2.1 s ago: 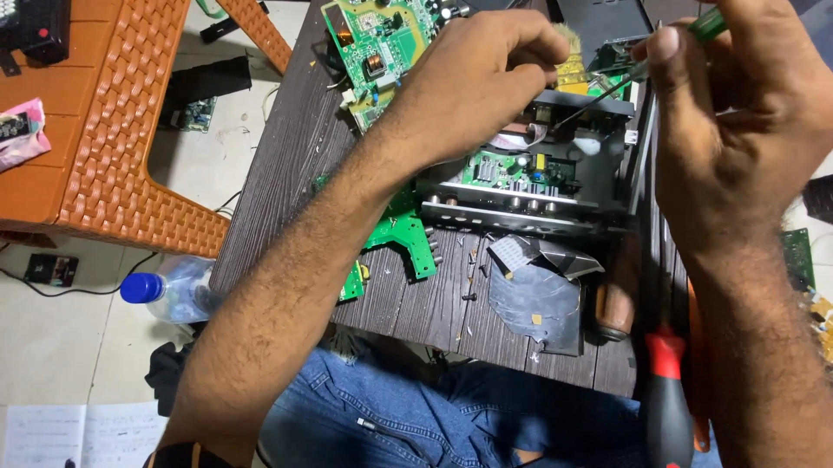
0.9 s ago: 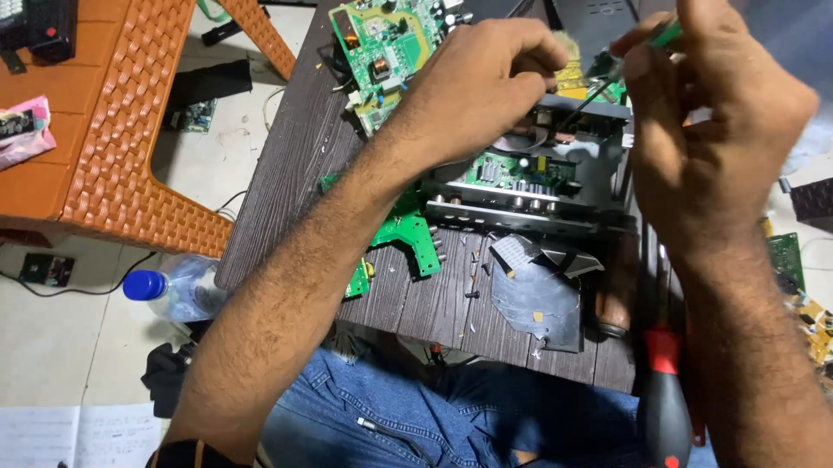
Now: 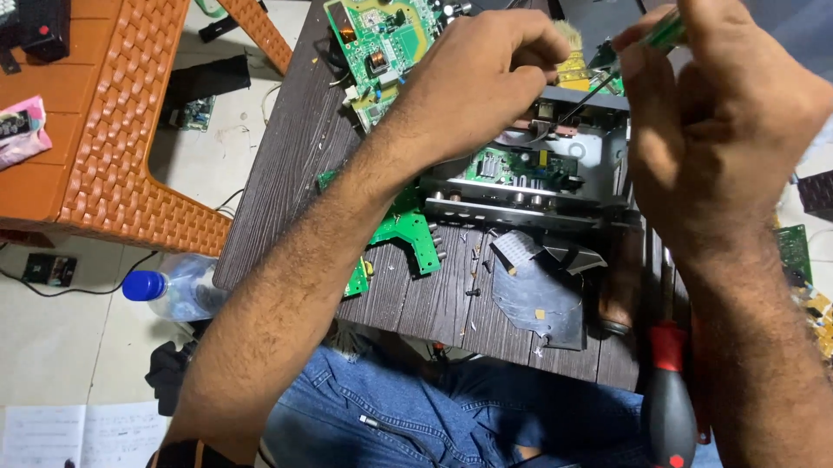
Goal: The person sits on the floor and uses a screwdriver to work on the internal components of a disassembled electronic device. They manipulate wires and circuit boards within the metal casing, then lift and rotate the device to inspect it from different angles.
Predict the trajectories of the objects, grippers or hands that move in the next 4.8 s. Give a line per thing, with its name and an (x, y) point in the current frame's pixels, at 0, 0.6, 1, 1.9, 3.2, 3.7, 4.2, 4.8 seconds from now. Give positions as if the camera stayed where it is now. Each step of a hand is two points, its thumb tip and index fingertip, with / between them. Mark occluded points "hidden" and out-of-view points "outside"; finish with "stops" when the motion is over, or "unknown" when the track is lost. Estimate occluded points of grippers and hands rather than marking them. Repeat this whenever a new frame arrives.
left hand: (536, 68)/(568, 67) (532, 73)/(568, 70) stops
right hand: (644, 38)/(631, 21) (654, 18)/(656, 9) (641, 23)/(643, 43) (639, 21)/outside (632, 23)/(644, 10) (666, 7)/(657, 14) (627, 23)/(640, 31) (611, 28)/(639, 52)

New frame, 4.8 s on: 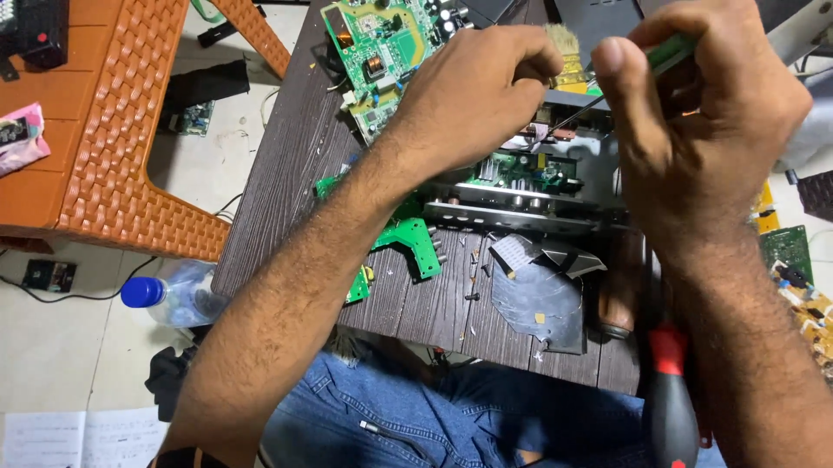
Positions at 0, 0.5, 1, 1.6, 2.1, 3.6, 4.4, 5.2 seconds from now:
open metal set-top box with black front panel: (538, 156) (539, 154) (538, 155) (539, 157) (529, 157) (527, 159) (522, 155) (517, 157)
green-handled screwdriver: (617, 88) (621, 81) (616, 85) (619, 93) hidden (652, 111) hidden hidden
left hand: (527, 83)/(559, 80) (532, 80)/(561, 79) (533, 79)/(561, 76) (532, 83)/(563, 82) (534, 79)/(559, 75) (533, 80)/(560, 72) (530, 90)/(568, 75) (523, 20)/(553, 5)
right hand: (605, 32)/(634, 56) (624, 24)/(644, 64) (615, 41)/outside (624, 33)/(637, 28) outside/(808, 8) (586, 126)/(571, 101) (563, 140)/(554, 86) (574, 140)/(578, 101)

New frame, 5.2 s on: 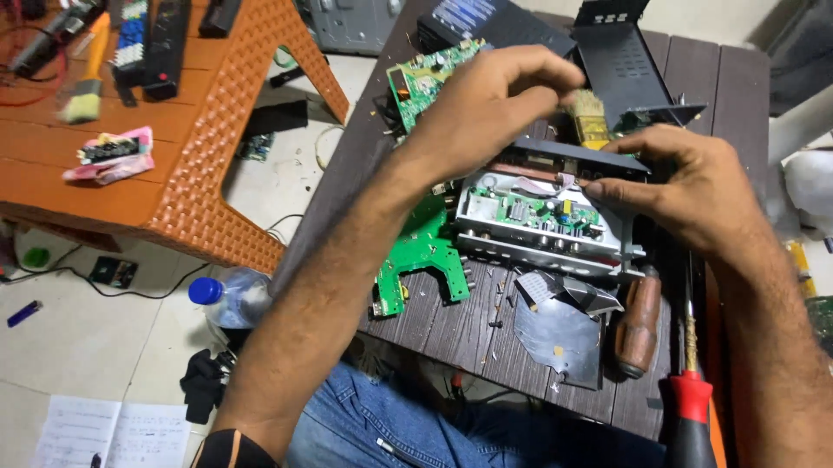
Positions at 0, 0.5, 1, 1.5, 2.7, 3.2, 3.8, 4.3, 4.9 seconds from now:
left hand: (557, 95)/(583, 84) (520, 107)/(521, 133) (525, 118)/(487, 145) (523, 119)/(488, 148) (518, 115)/(482, 144) (516, 110)/(478, 135) (517, 110)/(479, 137) (513, 108)/(469, 131) (510, 105)/(472, 131)

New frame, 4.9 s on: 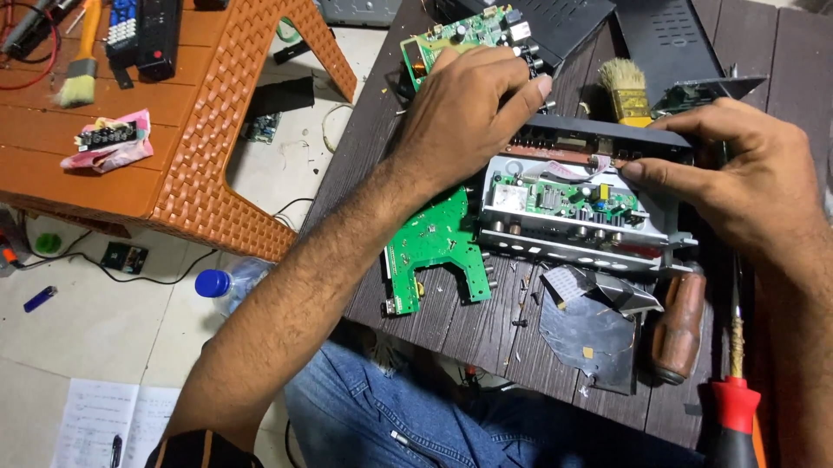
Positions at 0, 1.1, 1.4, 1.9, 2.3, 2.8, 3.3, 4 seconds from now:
open metal set-top box with black front panel: (581, 186) (588, 191) (621, 185) (633, 138) (639, 92) (660, 107) (626, 131) (622, 121)
green-handled screwdriver: (725, 151) hidden hidden outside hidden hidden hidden hidden
left hand: (547, 82)/(501, 112) (565, 79)/(510, 115) (585, 69)/(563, 64) (566, 76)/(562, 90) (532, 59)/(533, 54) (546, 131)/(601, 17) (488, 183)/outside (493, 179)/outside
right hand: (628, 170)/(651, 136) (655, 159)/(665, 142) (704, 137)/(719, 102) (739, 113)/outside (730, 132)/(745, 70) (783, 130)/(821, 57) (828, 114)/(807, 98) (801, 112)/(802, 79)

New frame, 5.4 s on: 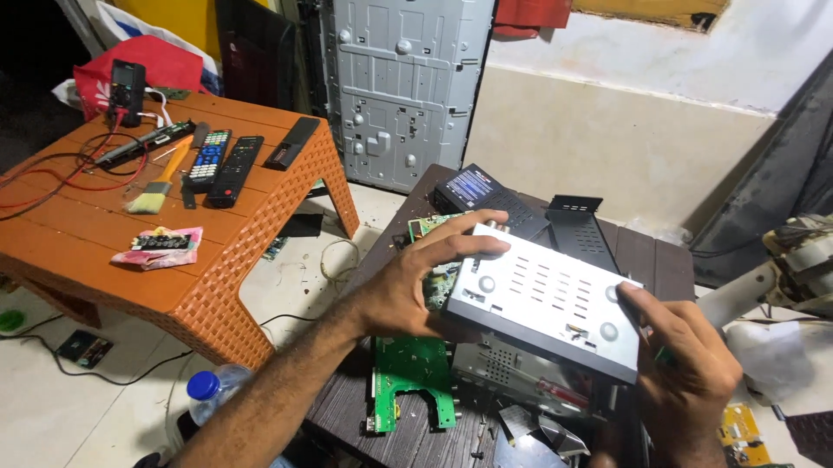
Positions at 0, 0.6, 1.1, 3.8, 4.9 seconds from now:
open metal set-top box with black front panel: (547, 299) (546, 297) (541, 291) (433, 381) (430, 383)
left hand: (476, 343)/(499, 248) (475, 336)/(500, 244) (446, 258)/(435, 293) (395, 375)/(387, 348) (385, 365)/(361, 307)
right hand: (614, 322)/(634, 286) (610, 329)/(634, 288) (619, 322)/(606, 332) outside outside

